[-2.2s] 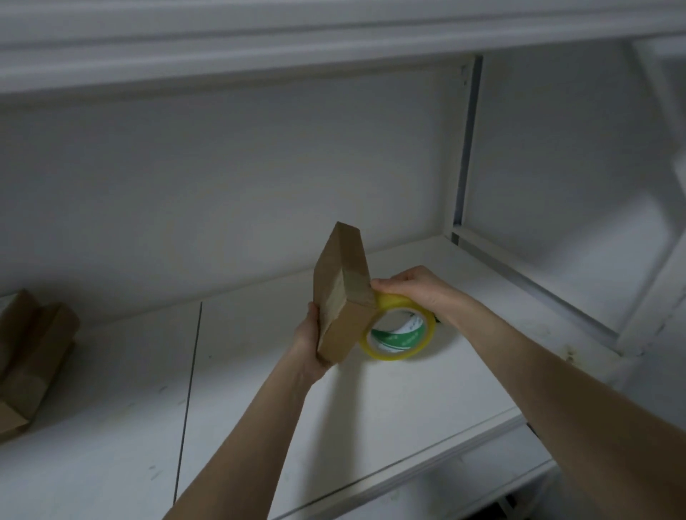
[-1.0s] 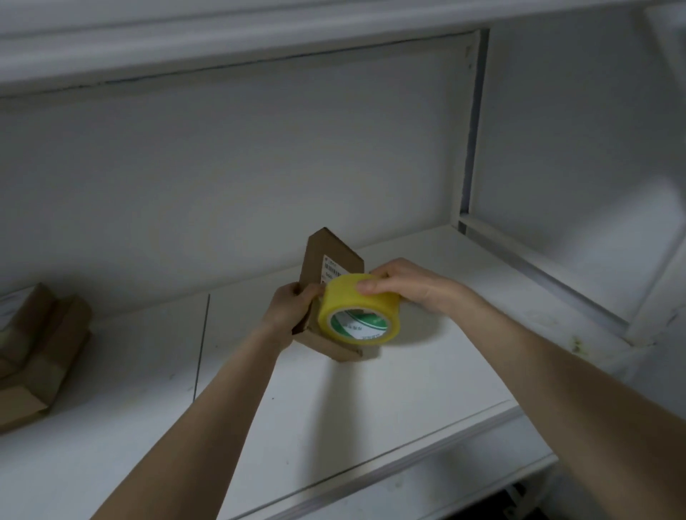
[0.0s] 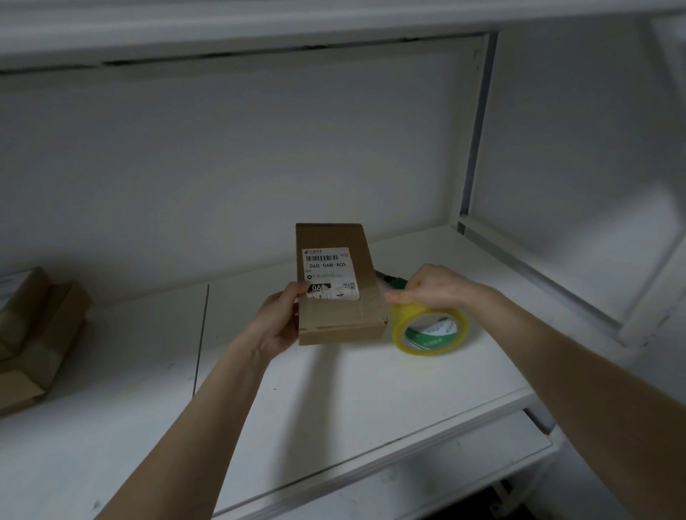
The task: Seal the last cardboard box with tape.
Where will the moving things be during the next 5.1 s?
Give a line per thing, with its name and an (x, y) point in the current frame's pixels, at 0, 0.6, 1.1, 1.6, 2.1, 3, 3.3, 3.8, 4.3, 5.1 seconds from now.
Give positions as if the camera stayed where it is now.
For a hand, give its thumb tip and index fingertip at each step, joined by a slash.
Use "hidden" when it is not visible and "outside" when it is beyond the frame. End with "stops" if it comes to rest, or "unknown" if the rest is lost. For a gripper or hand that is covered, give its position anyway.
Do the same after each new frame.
flat brown cardboard box with shipping label: (338, 282) (328, 291) (341, 277) (363, 298) (353, 302) (341, 281) (346, 294) (350, 320) (348, 310) (359, 289)
yellow roll of packing tape: (429, 326) (410, 321) (410, 332) (413, 323) (387, 313) (437, 319) (436, 331) (428, 338) (431, 335) (412, 304)
left hand: (308, 285)/(322, 290) (313, 289)/(328, 299) (320, 280)/(343, 287) (359, 266)/(369, 296) (343, 288)/(343, 302) (310, 282)/(321, 293) (316, 297)/(331, 306) (321, 315)/(314, 320) (389, 350)/(366, 303) (361, 309)/(350, 292)
right hand: (379, 292)/(418, 301) (394, 289)/(397, 301) (380, 287)/(404, 310) (359, 297)/(393, 295) (377, 286)/(385, 298) (388, 285)/(428, 297) (380, 305)/(421, 309) (380, 318)/(408, 310) (391, 309)/(417, 315) (377, 269)/(399, 281)

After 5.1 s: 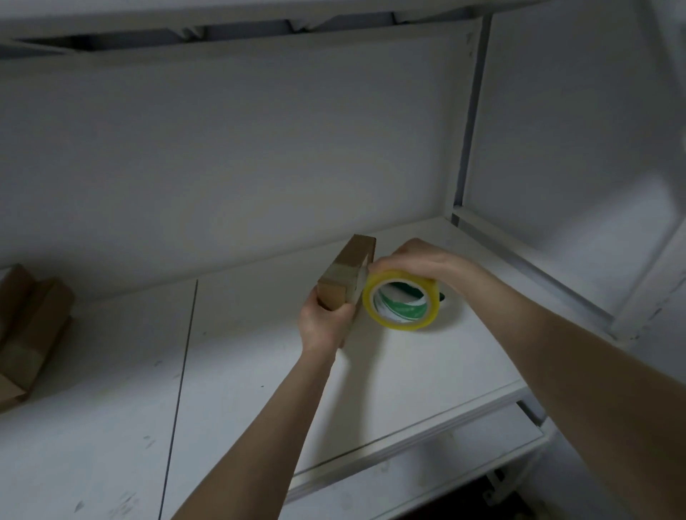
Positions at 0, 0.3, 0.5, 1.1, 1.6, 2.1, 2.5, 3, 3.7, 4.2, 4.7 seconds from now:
flat brown cardboard box with shipping label: (347, 284) (353, 294) (353, 296) (338, 291) (332, 288) (338, 287) stops
yellow roll of packing tape: (401, 299) (399, 320) (396, 318) (408, 314) (404, 315) (395, 310) (395, 310) (395, 310) (387, 311) (393, 315) (394, 316)
green utility knife: (391, 273) (391, 273) (391, 273) (391, 273) (391, 273) (411, 275) (412, 256) (399, 243) (342, 243) (344, 261) (345, 262)
left hand: (349, 304)/(338, 287) (367, 325)/(339, 286) (366, 273)/(367, 246) (350, 272)/(350, 254) (337, 267)/(339, 251) (341, 260)/(339, 251) (348, 263)/(347, 265) (355, 264)/(345, 254) (341, 256)/(333, 264) (332, 282)/(331, 270) (333, 281)/(331, 266)
right hand: (365, 264)/(388, 276) (358, 293)/(384, 298) (362, 296)/(382, 298) (374, 290)/(399, 298) (367, 283)/(393, 278) (409, 285)/(420, 275) (399, 273)/(413, 277) (387, 248)/(390, 254) (359, 270)/(377, 268) (367, 282)/(377, 289) (368, 281)/(381, 296)

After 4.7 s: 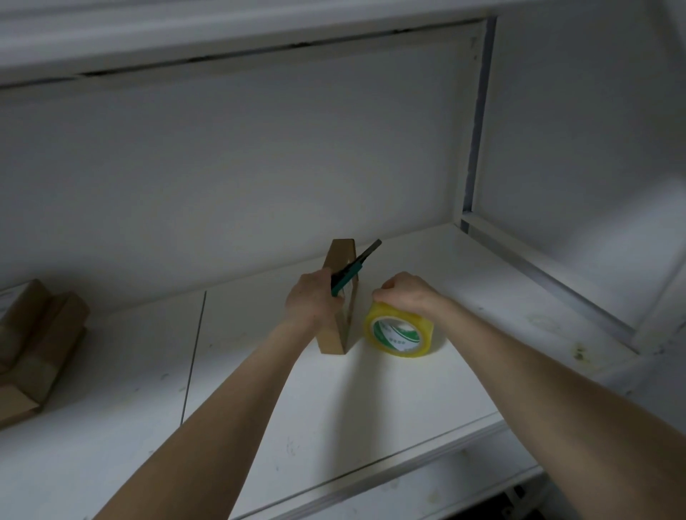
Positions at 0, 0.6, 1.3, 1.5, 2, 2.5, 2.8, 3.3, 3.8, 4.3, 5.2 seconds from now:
flat brown cardboard box with shipping label: (338, 297) (346, 294) stops
yellow roll of packing tape: (399, 329) (398, 334) (395, 337) (395, 338) (395, 338) (395, 338) (397, 337) (428, 317) (476, 306) (512, 295) (532, 309)
green utility knife: (344, 277) (343, 282) (337, 290) (344, 326) (343, 327) (344, 324) (341, 349) (380, 334) (377, 339) (374, 345) (374, 345)
left hand: (335, 294)/(333, 278) (340, 296)/(337, 280) (335, 299)/(334, 285) (338, 341)/(335, 332) (335, 339)/(333, 340) (330, 339)/(334, 336) (333, 363)/(333, 350) (366, 355)/(370, 329) (462, 268)/(456, 261) (484, 268)/(491, 271) (433, 266)/(430, 248)
right hand: (371, 294)/(385, 308) (365, 307)/(374, 305) (364, 308)/(377, 302) (367, 306)/(377, 302) (370, 309)/(377, 304) (371, 309)/(378, 304) (373, 308)/(380, 308) (410, 275)/(406, 278) (472, 260)/(464, 264) (489, 293)/(493, 263) (498, 311)/(502, 277)

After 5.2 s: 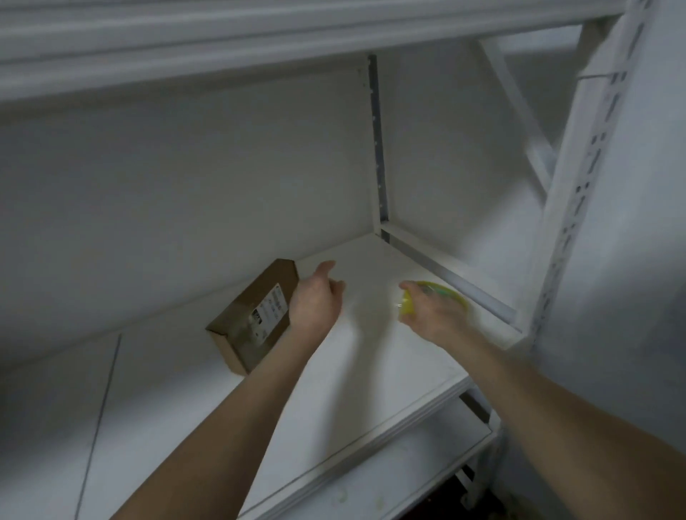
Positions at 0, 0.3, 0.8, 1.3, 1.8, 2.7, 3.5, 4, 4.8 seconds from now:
flat brown cardboard box with shipping label: (256, 315) (256, 315) (246, 321) (242, 326) (245, 342) (267, 359) (273, 357) stops
yellow roll of packing tape: (434, 305) (422, 316) stops
left hand: (334, 278)/(331, 262) (208, 289)/(212, 273) (250, 316)/(251, 314) (226, 316)/(255, 320) (239, 351)/(226, 355) (192, 368)/(193, 350) (193, 377)/(192, 360) (201, 370)/(198, 354) (196, 376)/(196, 358)
right hand: (400, 311)/(402, 279) (366, 315)/(367, 287) (233, 302)/(260, 287) (244, 311)/(251, 314) (289, 357)/(277, 368) (223, 340)/(238, 305) (210, 369)/(228, 334) stops

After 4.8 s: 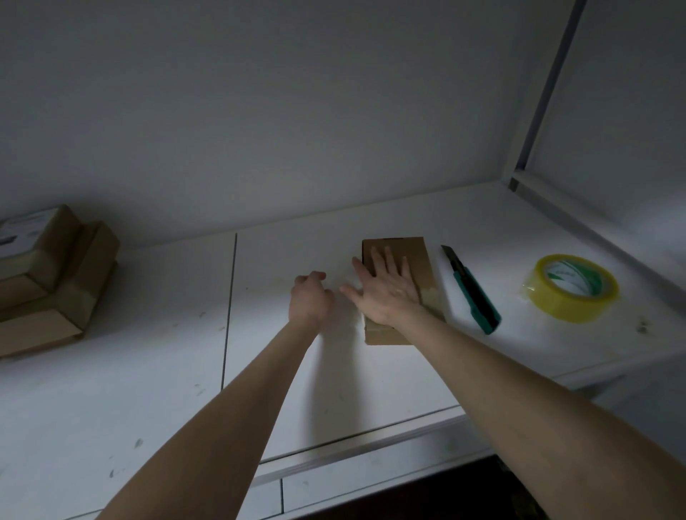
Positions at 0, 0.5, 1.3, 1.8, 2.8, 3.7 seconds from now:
flat brown cardboard box with shipping label: (400, 291) (400, 291) (400, 291) (397, 293) (140, 263) (100, 296)
left hand: (323, 290)/(320, 273) (330, 288)/(329, 272) (329, 286)/(329, 269) (377, 308)/(373, 320) (100, 303)/(97, 267) (203, 278)/(208, 255)
right hand: (342, 283)/(356, 255) (372, 275)/(387, 249) (359, 265)/(369, 243) (409, 300)/(428, 298) (146, 272)/(164, 270) (228, 269)/(248, 253)

